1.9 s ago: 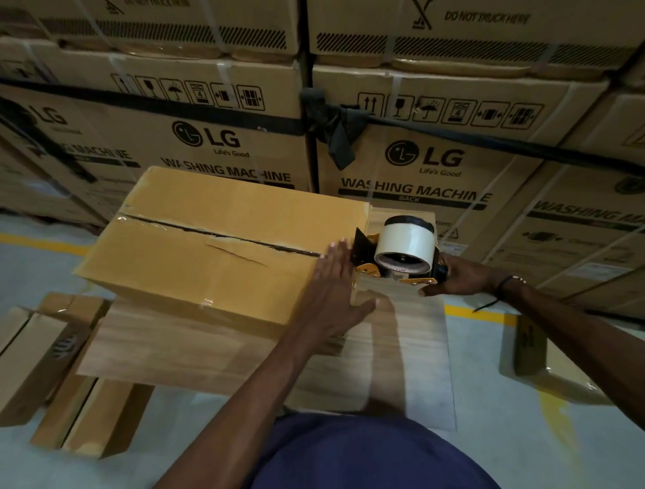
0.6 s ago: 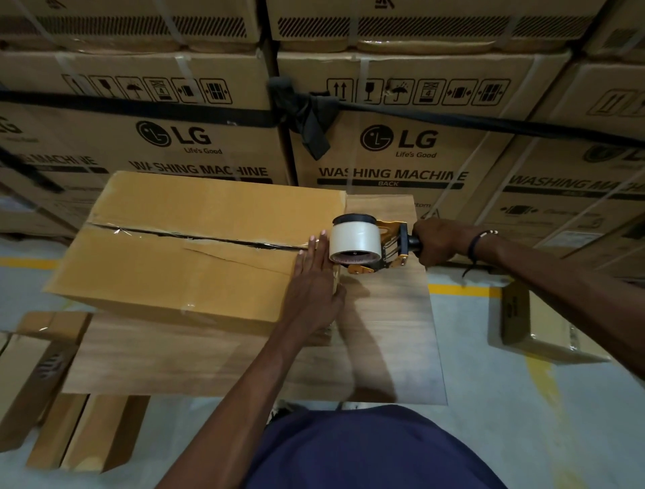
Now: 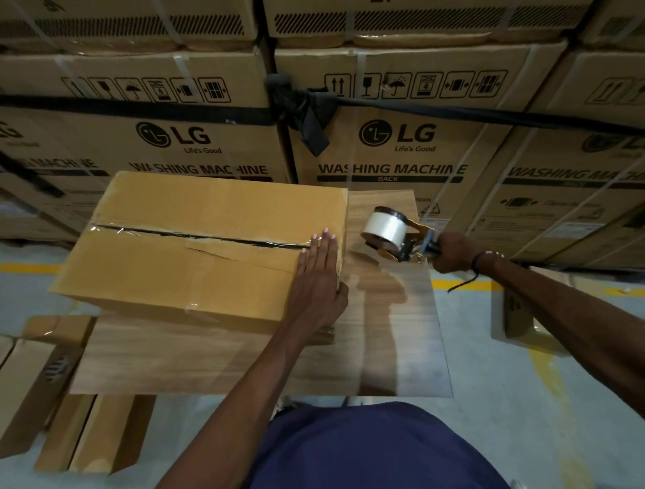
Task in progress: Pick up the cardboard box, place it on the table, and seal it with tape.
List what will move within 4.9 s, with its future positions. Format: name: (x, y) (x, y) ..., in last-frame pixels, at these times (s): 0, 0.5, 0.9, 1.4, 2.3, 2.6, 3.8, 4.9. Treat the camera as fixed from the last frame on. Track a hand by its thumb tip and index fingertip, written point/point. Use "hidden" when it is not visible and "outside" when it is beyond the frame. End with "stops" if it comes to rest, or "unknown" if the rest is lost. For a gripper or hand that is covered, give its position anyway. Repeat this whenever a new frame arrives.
brown cardboard box: (210, 247) (210, 247) (210, 247) (210, 247) (210, 247) (210, 247) (223, 245) (272, 252)
yellow and black tape dispenser: (398, 238) (383, 258) (387, 263) (401, 268) stops
left hand: (340, 284)/(330, 237) (342, 285)/(332, 237) (343, 282)/(332, 237) (326, 259)/(321, 230) (273, 280)/(282, 244) (166, 269)/(177, 238) (198, 284)/(154, 275) (185, 265)/(194, 260)
right hand: (435, 264)/(439, 255) (404, 291)/(412, 288) (386, 285)/(405, 268) (347, 232)/(363, 212) (324, 256)/(340, 236) (318, 255)/(336, 233) (310, 205)/(325, 194) (336, 278)/(344, 285)

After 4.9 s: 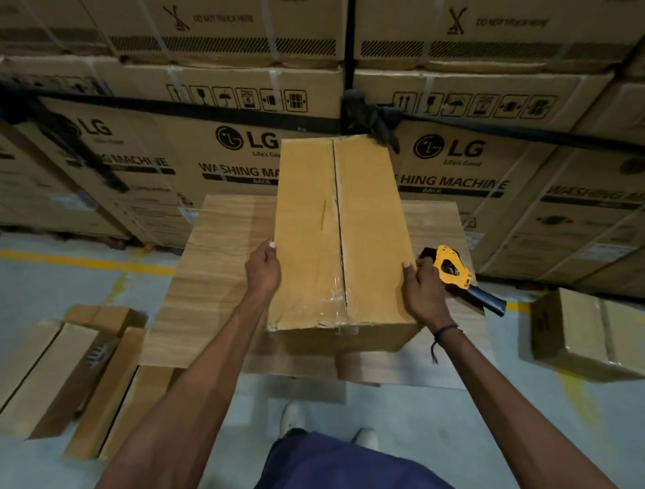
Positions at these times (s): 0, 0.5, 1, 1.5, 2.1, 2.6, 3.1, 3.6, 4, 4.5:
brown cardboard box: (343, 240) (337, 238) (330, 234) (326, 237) stops
yellow and black tape dispenser: (455, 271) (455, 271) (455, 271) (451, 272) (442, 276) (432, 279) (431, 228) (389, 196) (344, 218) (322, 243)
left hand: (270, 244)/(274, 242) (267, 247)/(274, 253) (258, 234)/(267, 260) (325, 241)/(330, 219) (443, 251)/(441, 246) (424, 252)/(426, 252) (429, 245)/(441, 204) (399, 176)/(390, 136) (323, 200)/(320, 177) (216, 220)/(238, 226)
right hand: (408, 263)/(411, 272) (396, 256)/(397, 248) (386, 254)/(389, 249) (419, 257)/(422, 256) (463, 298)/(481, 284) (450, 287)/(471, 292) (464, 228)/(482, 252) (419, 194)/(423, 231) (357, 232)/(366, 265) (336, 259)/(346, 293)

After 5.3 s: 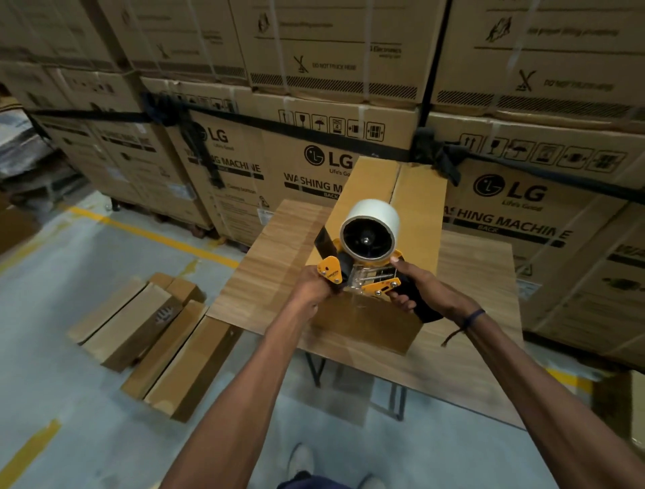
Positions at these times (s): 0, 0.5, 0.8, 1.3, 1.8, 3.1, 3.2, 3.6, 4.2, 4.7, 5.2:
yellow and black tape dispenser: (367, 257) (366, 259) (388, 262) (376, 272) (373, 273) (466, 303) (476, 306) (462, 308) (459, 307) (455, 305) (489, 310)
left hand: (332, 287)/(336, 279) (307, 269)/(317, 271) (298, 261)/(291, 261) (299, 266)/(297, 270) (294, 261)/(295, 256) (330, 271)/(327, 254) (329, 272)/(327, 253) (343, 274)/(344, 256) (417, 298)/(409, 273) stops
right hand: (388, 258)/(392, 293) (384, 256)/(388, 287) (400, 259)/(402, 284) (388, 268)/(401, 301) (387, 268)/(398, 301) (494, 305)/(497, 327) (510, 315)/(509, 331) (496, 304)/(516, 337) (501, 310)/(518, 331) (492, 305)/(519, 327) (507, 331)/(517, 353)

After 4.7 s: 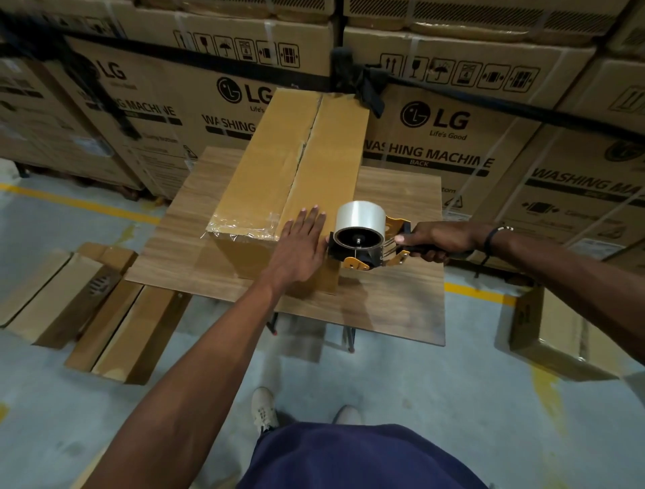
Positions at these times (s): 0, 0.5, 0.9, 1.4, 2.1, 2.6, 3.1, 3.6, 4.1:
brown cardboard box: (292, 181) (292, 181) (292, 181) (292, 181) (292, 181) (292, 181) (289, 182) (239, 172) (241, 182)
yellow and black tape dispenser: (366, 240) (407, 242) (382, 264) (386, 268) stops
left hand: (327, 235)/(321, 212) (325, 237)/(320, 215) (325, 237)/(320, 214) (325, 240)/(321, 214) (269, 244)/(282, 218) (224, 200)/(232, 193) (217, 199)/(218, 196) (186, 212)/(162, 217) (153, 210)/(137, 198)
right hand: (392, 235)/(419, 254) (417, 260)/(429, 279) (394, 290)/(407, 293) (345, 206)/(342, 198) (332, 224)/(326, 219) (345, 220)/(327, 214) (339, 231)/(337, 226) (206, 241)/(231, 241) (263, 192)/(281, 175)

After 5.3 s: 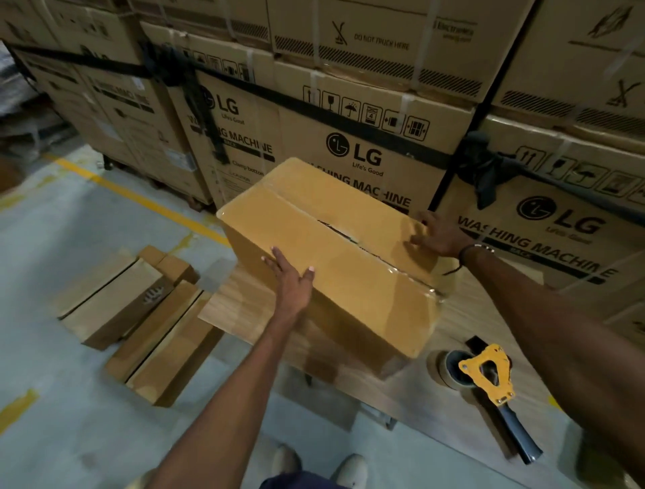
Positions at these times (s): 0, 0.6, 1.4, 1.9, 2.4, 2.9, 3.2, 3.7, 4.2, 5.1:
brown cardboard box: (338, 257) (387, 273) (395, 268) stops
yellow and black tape dispenser: (486, 375) (486, 375) (486, 375) (497, 386) (486, 371) (520, 277) (487, 241) (393, 264) (421, 324) (422, 335)
left hand: (313, 268)/(273, 248) (348, 252)/(320, 231) (402, 282)/(410, 272) (514, 365)/(530, 374) (497, 347)/(508, 349) (481, 281)/(487, 283) (452, 265)/(469, 282) (342, 277)/(345, 265) (298, 307)/(285, 304) (288, 309)/(289, 300)
right hand: (409, 239)/(416, 215) (449, 279)/(458, 270) (508, 323)/(510, 319) (528, 429)/(551, 415) (509, 401)/(527, 414) (574, 296)/(548, 326) (540, 260)/(516, 298) (438, 277)/(424, 308) (455, 337)/(456, 368) (448, 343)/(461, 382)

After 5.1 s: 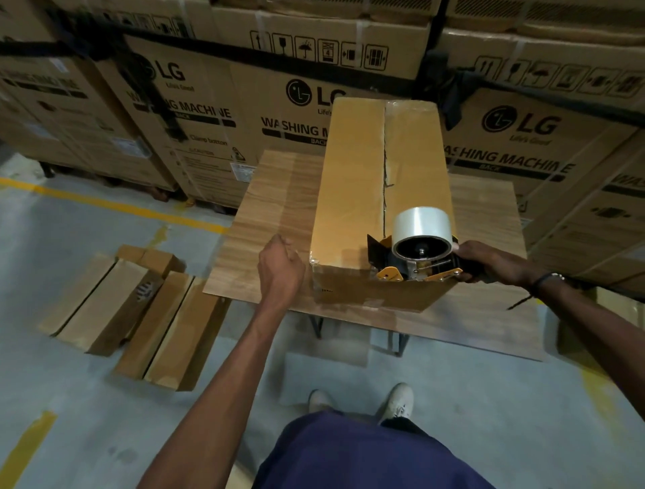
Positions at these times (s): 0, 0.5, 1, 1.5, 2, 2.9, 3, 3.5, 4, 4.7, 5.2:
yellow and black tape dispenser: (419, 252) (416, 249) (413, 247) (487, 256) (492, 256) (493, 259) (490, 259) (513, 231) (478, 258) (486, 259) (486, 259)
left hand: (293, 254)/(292, 246) (346, 242)/(313, 227) (358, 258)/(348, 224) (366, 250)/(349, 226) (437, 260)/(414, 231) (433, 257)/(413, 232) (433, 256)/(413, 231) (436, 255)/(417, 232) (433, 256)/(415, 232) (431, 256)/(415, 232) (422, 277)/(412, 245)
right hand: (447, 242)/(462, 275) (445, 241)/(461, 276) (445, 237)/(458, 272) (526, 245)/(537, 278) (530, 250)/(548, 279) (525, 243)/(555, 266) (525, 243)/(553, 267) (534, 234)/(543, 267) (491, 282)/(506, 289) (463, 234)/(456, 217) (452, 246)/(431, 244)

